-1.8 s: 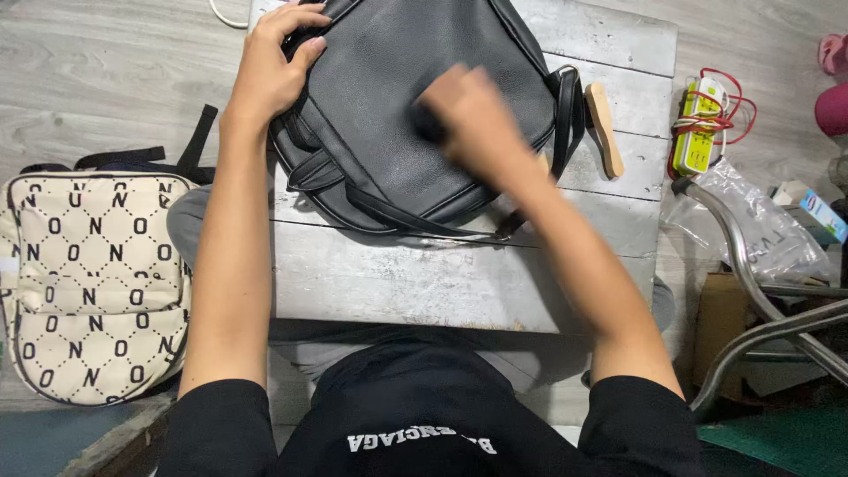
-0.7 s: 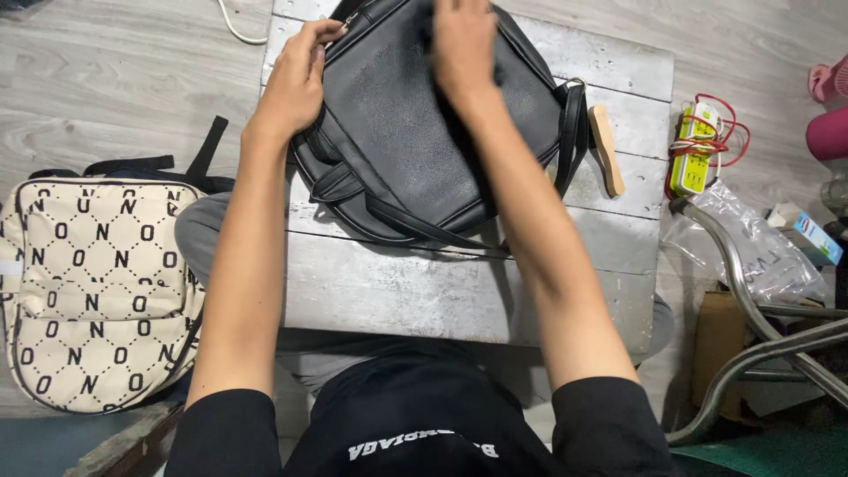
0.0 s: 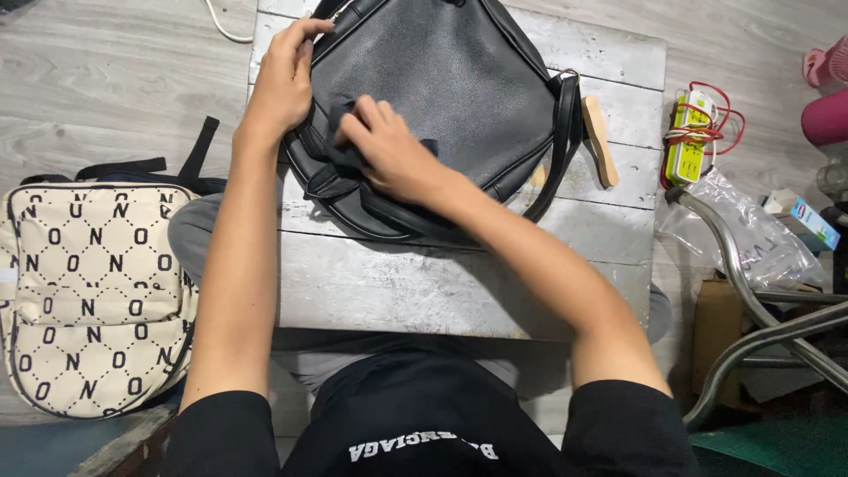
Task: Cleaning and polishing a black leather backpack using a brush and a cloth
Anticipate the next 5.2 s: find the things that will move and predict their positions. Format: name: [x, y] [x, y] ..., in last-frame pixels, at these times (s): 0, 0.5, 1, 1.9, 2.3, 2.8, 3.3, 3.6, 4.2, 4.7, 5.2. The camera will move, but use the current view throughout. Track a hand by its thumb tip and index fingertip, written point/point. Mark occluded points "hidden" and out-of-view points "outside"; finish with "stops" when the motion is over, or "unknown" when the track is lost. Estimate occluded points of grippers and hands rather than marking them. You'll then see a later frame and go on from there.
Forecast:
dark cloth: [350, 135] [368, 153] [411, 194] [498, 118] [405, 10] [510, 111] [398, 16] [334, 99] [387, 64] [345, 115] [456, 207]
left hand: [307, 50]/[328, 28] [305, 50]/[328, 32] [302, 54]/[327, 35] [307, 53]/[330, 28] [307, 53]/[326, 28] [300, 62]/[331, 41] [307, 52]/[321, 21] [297, 58]/[313, 11] stops
right hand: [370, 156]/[345, 136] [373, 159]/[362, 137] [429, 202]/[405, 188] [514, 123]/[513, 91] [457, 23]/outside [526, 104]/[531, 94] [420, 18]/outside [347, 105]/[326, 79] [405, 54]/[385, 34] [358, 115]/[343, 105] [494, 200]/[459, 202]

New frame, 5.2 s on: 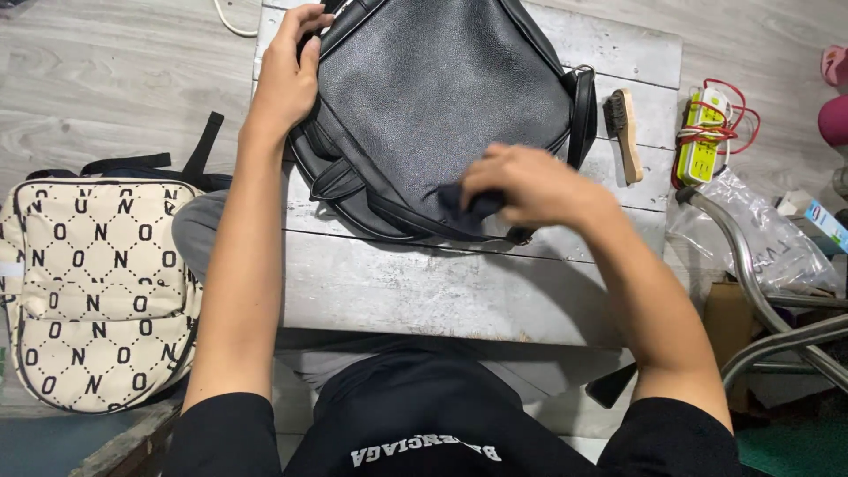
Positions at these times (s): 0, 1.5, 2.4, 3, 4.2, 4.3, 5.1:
dark cloth: [466, 207] [417, 108] [445, 190] [473, 156] [727, 27] [699, 37] [655, 74]
left hand: [316, 44]/[322, 7] [313, 44]/[330, 17] [316, 46]/[335, 22] [320, 47]/[339, 23] [423, 251]/[442, 183] [391, 291]/[437, 194] [385, 193]/[405, 186]
right hand: [505, 200]/[469, 201] [421, 98]/[400, 75] [465, 198]/[429, 185] [486, 162]/[460, 129] [700, 45]/outside [681, 57]/[693, 16] [616, 134]/[628, 137]

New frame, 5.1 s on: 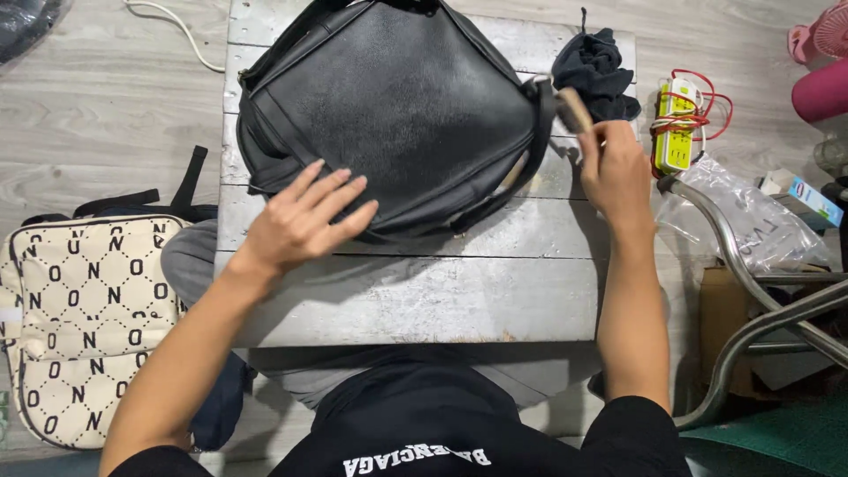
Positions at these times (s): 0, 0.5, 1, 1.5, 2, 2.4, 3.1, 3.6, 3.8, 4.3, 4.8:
black leather backpack: [391, 117] [268, 54] [392, 125] [410, 143] stops
wooden brush: [580, 122] [622, 109] [619, 107] [593, 111] [484, 160] [498, 158] [399, 251] [405, 241] [479, 147] [403, 176] [349, 178]
left hand: [357, 212]/[375, 204] outside [264, 138]/[261, 145] [289, 134]/[268, 94] [427, 189]/[425, 138] [361, 134]/[366, 106] [349, 127]/[352, 93] [383, 216]/[369, 120] [374, 230]/[351, 116] [369, 241]/[320, 115] [377, 232]/[296, 118]
right hand: [582, 135]/[594, 137] [619, 125]/[617, 112] [619, 123]/[613, 113] [591, 124]/[592, 111] [492, 171]/[480, 154] [497, 179]/[486, 160] [424, 259]/[403, 242] [433, 255]/[410, 233] [491, 161]/[488, 131] [418, 183]/[403, 163] [381, 193]/[352, 171]

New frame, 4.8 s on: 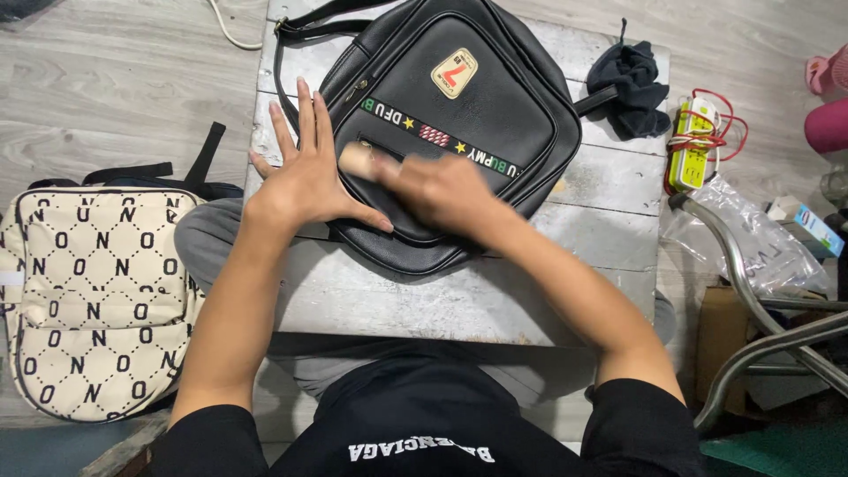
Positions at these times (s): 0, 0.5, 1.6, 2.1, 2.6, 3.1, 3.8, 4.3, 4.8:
wooden brush: [374, 167] [447, 66] [465, 111] [486, 156] [434, 239] [381, 172] [408, 199] [431, 84] [396, 123]
right hand: [398, 184]/[372, 159] [459, 84]/[453, 48] [474, 126]/[468, 94] [497, 171]/[479, 150] [452, 260]/[433, 225] [394, 191]/[388, 157] [431, 214]/[408, 185] [450, 105]/[434, 65] [406, 137]/[379, 106]

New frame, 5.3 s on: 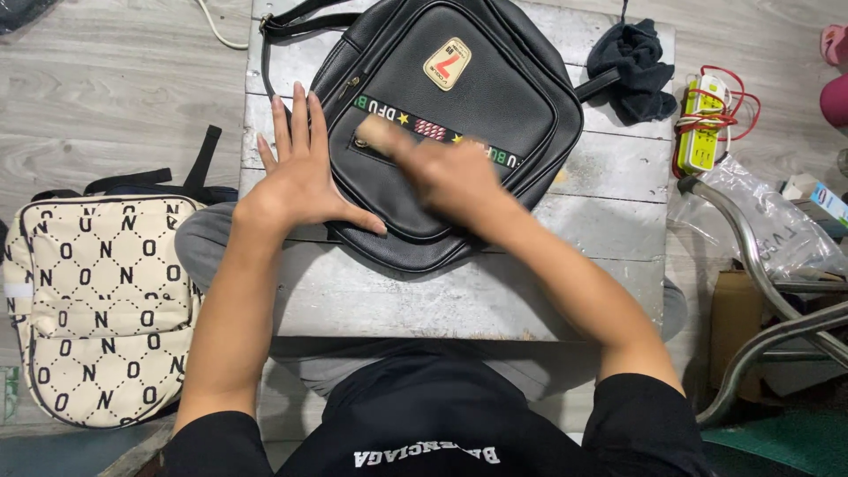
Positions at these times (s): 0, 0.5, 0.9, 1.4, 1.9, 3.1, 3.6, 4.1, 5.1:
wooden brush: [391, 142] [458, 133] [516, 140] [476, 179] [498, 81] [377, 131] [358, 169] [433, 162] [517, 172]
right hand: [401, 157]/[382, 123] [456, 146]/[455, 113] [526, 151]/[526, 122] [491, 196]/[471, 171] [508, 97]/[500, 64] [386, 146]/[373, 111] [377, 190]/[361, 153] [442, 175]/[425, 144] [525, 195]/[513, 157]

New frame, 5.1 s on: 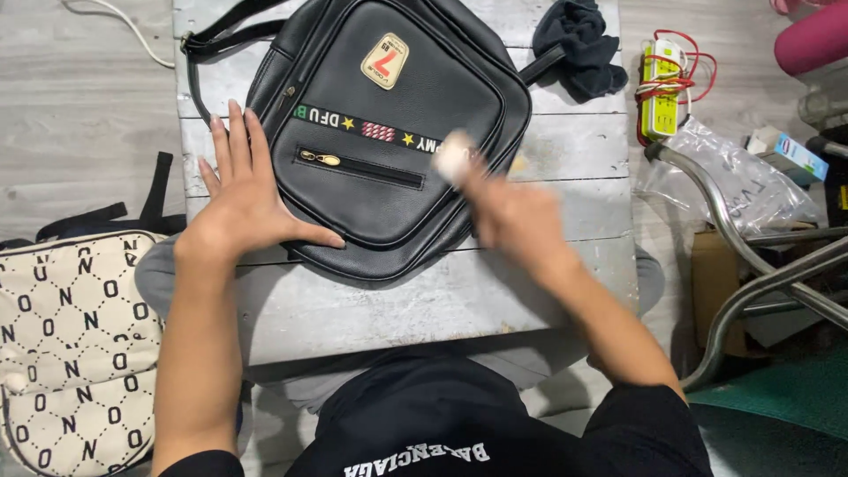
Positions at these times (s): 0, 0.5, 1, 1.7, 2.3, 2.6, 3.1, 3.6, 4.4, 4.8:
dark cloth: [579, 50] [579, 50] outside [402, 173] [310, 191] [323, 110] [323, 145] [394, 232] [572, 91] [572, 91]
wooden brush: [464, 170] [549, 179] [550, 187] [550, 187] [550, 187] [550, 187] [550, 187] [550, 187] [550, 187] [574, 139]
left hand: [337, 244]/[244, 117] [320, 164]/[262, 81] [281, 123]/[281, 88] [288, 127]/[282, 85] [292, 133]/[287, 89] [290, 134]/[287, 87] [274, 138]/[286, 92] [278, 134]/[292, 85] [381, 239]/[381, 214] [405, 245]/[409, 191]
right hand: [483, 189]/[464, 152] [552, 177]/[565, 168] outside [426, 188]/[402, 137] [348, 176]/[306, 155] [359, 114]/[320, 70] [374, 159]/[325, 124] [428, 226]/[386, 210] [561, 185]/[586, 159] [576, 154]/[577, 142]

